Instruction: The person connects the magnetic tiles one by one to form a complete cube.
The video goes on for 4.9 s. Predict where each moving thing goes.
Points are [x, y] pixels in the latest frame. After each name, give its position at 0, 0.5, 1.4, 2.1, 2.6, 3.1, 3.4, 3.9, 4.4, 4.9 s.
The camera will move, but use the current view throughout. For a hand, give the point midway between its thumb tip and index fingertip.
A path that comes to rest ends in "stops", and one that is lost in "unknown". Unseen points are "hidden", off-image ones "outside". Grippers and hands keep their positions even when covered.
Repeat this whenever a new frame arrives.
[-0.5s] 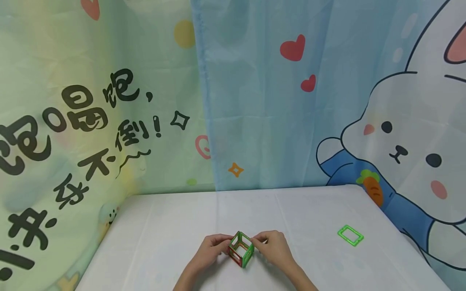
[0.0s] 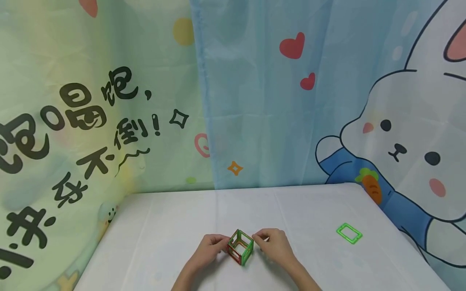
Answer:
green square magnetic tile: [349, 234] [349, 234] [349, 234] [350, 233] [350, 233] [341, 232] [326, 229] [291, 226] [263, 230] [245, 238]
left hand: [246, 233] [247, 238] [250, 241] [251, 244] stops
right hand: [266, 231] [278, 228] [339, 221] [362, 231] [362, 232] [352, 228] [339, 225] [307, 224] [281, 227] [264, 234]

